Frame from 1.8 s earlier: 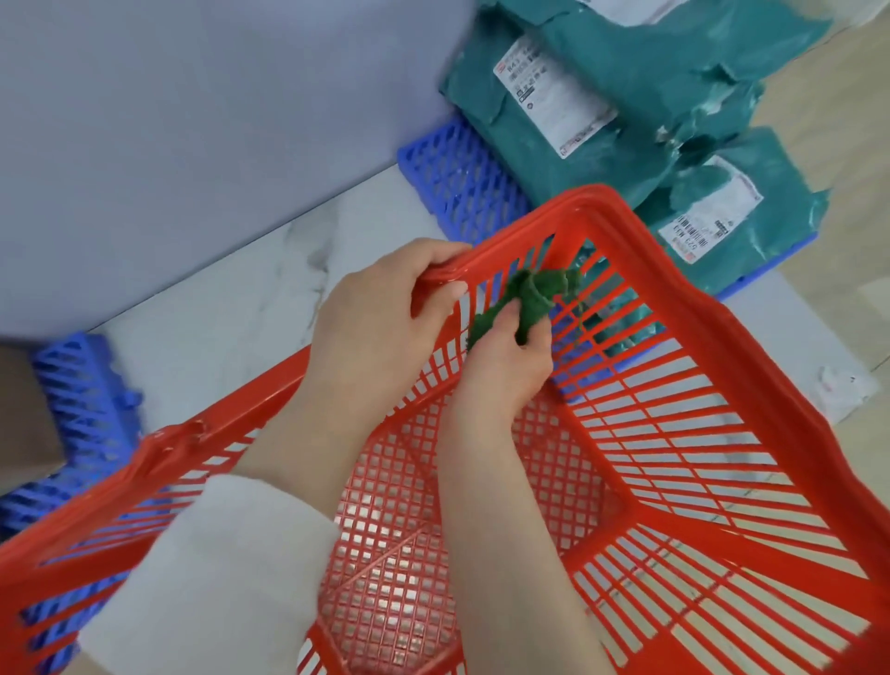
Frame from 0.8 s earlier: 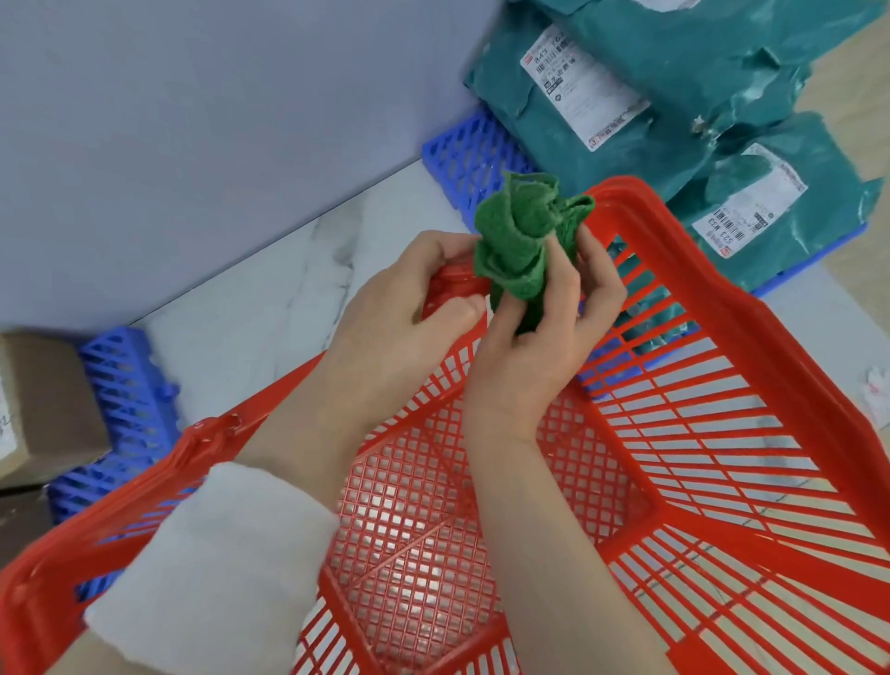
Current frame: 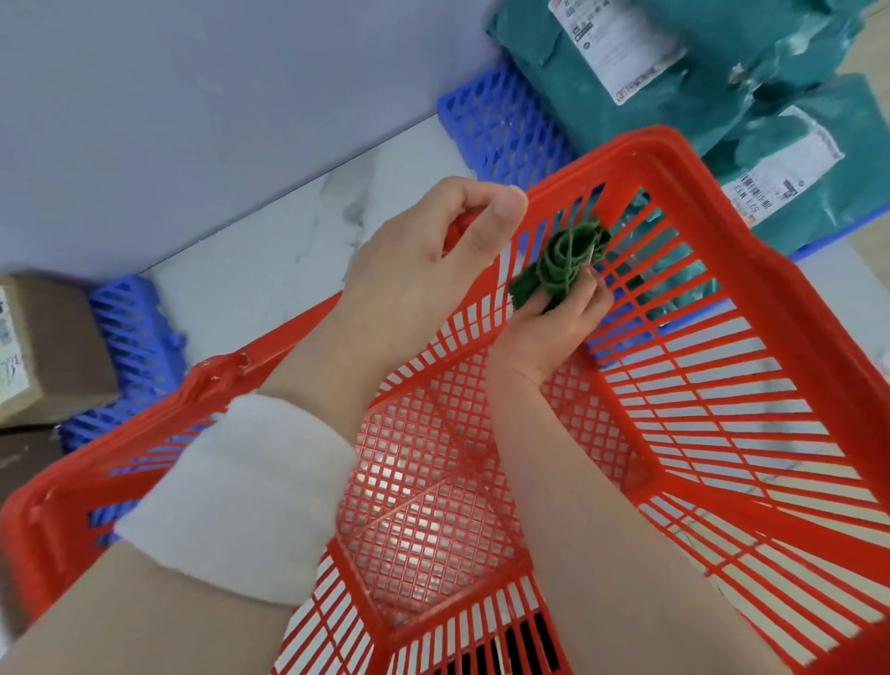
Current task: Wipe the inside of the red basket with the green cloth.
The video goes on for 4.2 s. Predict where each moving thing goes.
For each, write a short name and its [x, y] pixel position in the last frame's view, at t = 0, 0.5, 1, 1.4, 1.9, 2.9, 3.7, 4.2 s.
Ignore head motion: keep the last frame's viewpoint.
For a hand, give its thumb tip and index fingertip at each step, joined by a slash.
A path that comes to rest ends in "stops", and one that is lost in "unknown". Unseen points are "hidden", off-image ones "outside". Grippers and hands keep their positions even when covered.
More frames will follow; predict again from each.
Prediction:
red plastic basket: [466, 452] [473, 485] [468, 454] [468, 470] [462, 484] [356, 619] [329, 663] [340, 662]
green cloth: [563, 262] [548, 275] [535, 286] [498, 379] [418, 479] [391, 641] [393, 630] [404, 612]
left hand: [555, 187]/[555, 209] [468, 367]/[449, 298] [423, 513]/[388, 454] [406, 533]/[375, 482] [377, 555]/[362, 510] [86, 648]/[55, 611] [72, 660]/[59, 614] [78, 655]/[61, 617]

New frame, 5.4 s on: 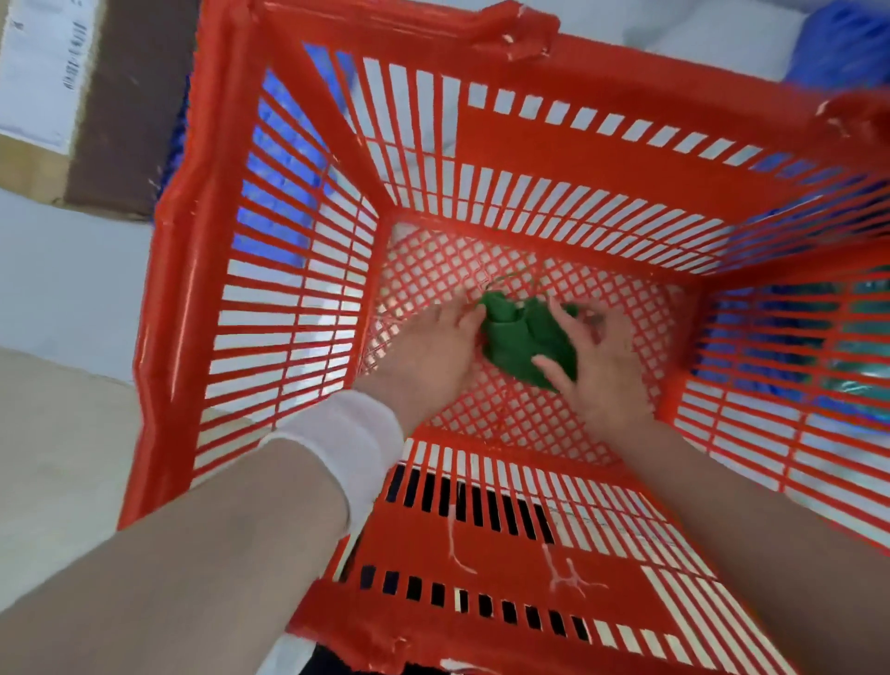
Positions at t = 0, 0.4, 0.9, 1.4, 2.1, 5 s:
red plastic basket: [521, 348] [525, 351] [522, 341] [521, 348] [518, 353] [536, 413]
green cloth: [528, 340] [522, 362] [533, 358] [503, 391] [556, 408] [610, 630]
left hand: [478, 367]/[482, 297] [517, 364]/[497, 294] [461, 374]/[463, 271] [447, 368]/[461, 272] [451, 380]/[462, 276] [351, 507]/[341, 483]
right hand: [537, 355]/[557, 306] [533, 359]/[552, 358] [510, 403]/[495, 346] [514, 443]/[474, 439] [568, 462]/[525, 458] [478, 601]/[465, 547]

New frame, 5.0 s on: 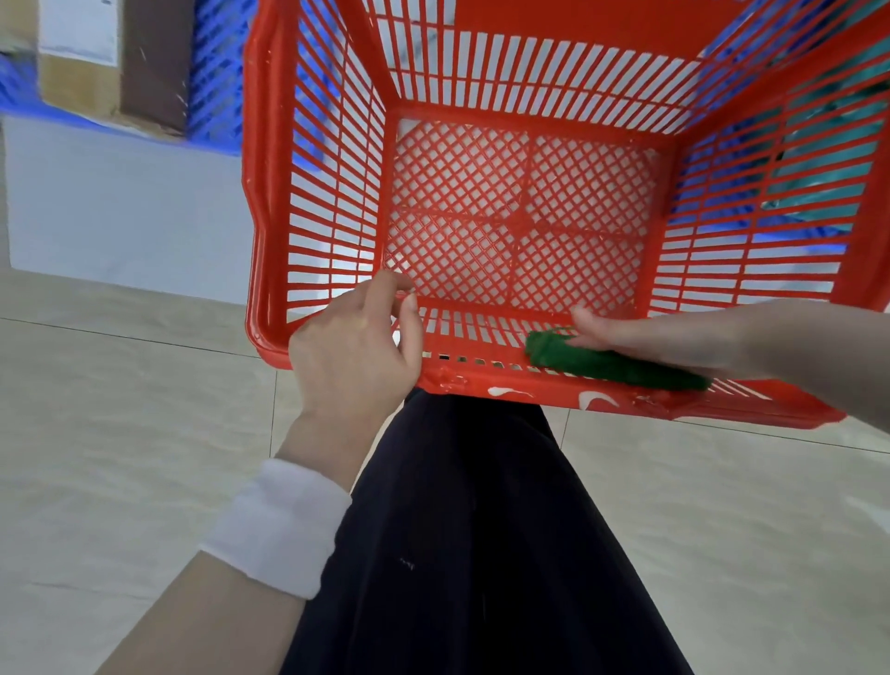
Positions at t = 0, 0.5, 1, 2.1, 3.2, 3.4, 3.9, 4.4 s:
red plastic basket: [542, 202] [544, 204] [550, 204] [567, 206] [538, 253] [544, 250] [549, 246] [547, 231]
green cloth: [612, 363] [613, 364] [614, 365] [589, 377] [567, 382] [545, 376] [537, 354] [641, 373]

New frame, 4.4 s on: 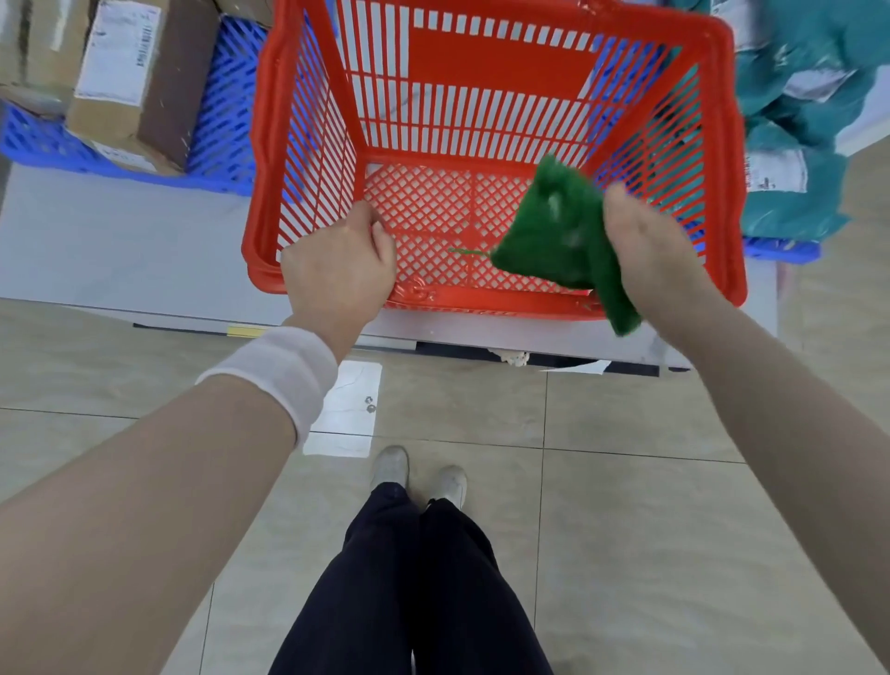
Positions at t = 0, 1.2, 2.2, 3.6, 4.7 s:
red plastic basket: [487, 167] [492, 166] [484, 155] [495, 157] [504, 152]
green cloth: [570, 239] [565, 282] [546, 308] [550, 255] [541, 280]
right hand: [603, 184]/[570, 239] [555, 269]/[573, 280] [512, 265]/[545, 285] [552, 219]/[561, 249] [542, 289]/[558, 275]

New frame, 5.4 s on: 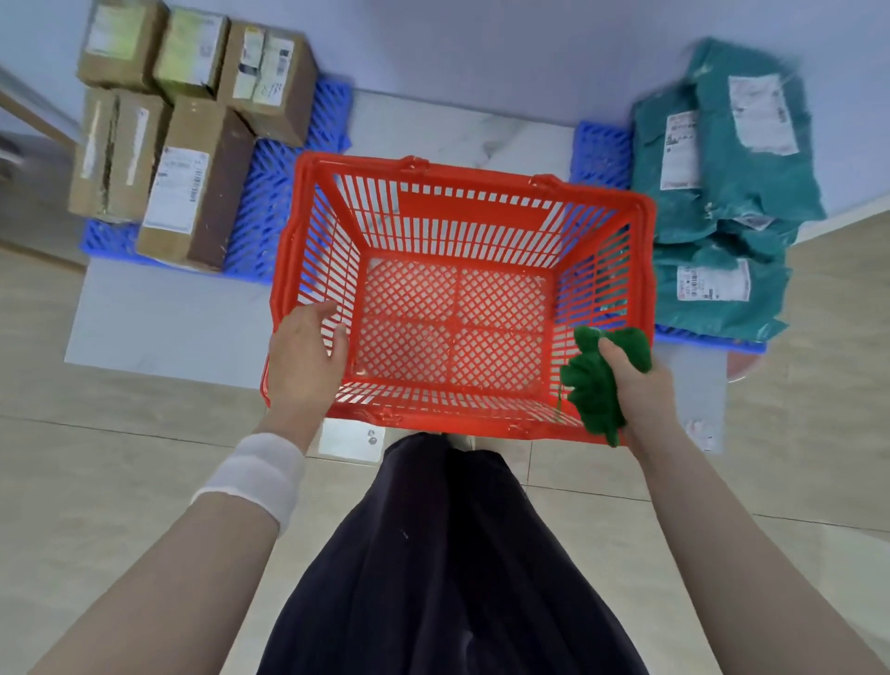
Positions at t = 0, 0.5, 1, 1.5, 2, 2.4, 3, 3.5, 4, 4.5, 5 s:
red plastic basket: [456, 306] [464, 307] [463, 306] [395, 359] [70, 504] outside outside outside outside outside outside
green cloth: [601, 380] [664, 364] [653, 379] [617, 408] [400, 461] [57, 509] outside outside outside outside outside
left hand: [337, 322]/[331, 304] [275, 273]/[277, 287] [272, 264]/[287, 294] [146, 369]/[184, 390] outside outside outside outside outside outside outside
right hand: [596, 342]/[596, 343] [653, 320]/[658, 345] [654, 311]/[629, 348] [613, 337]/[591, 379] [357, 371]/[363, 409] outside/[23, 462] outside outside outside outside outside

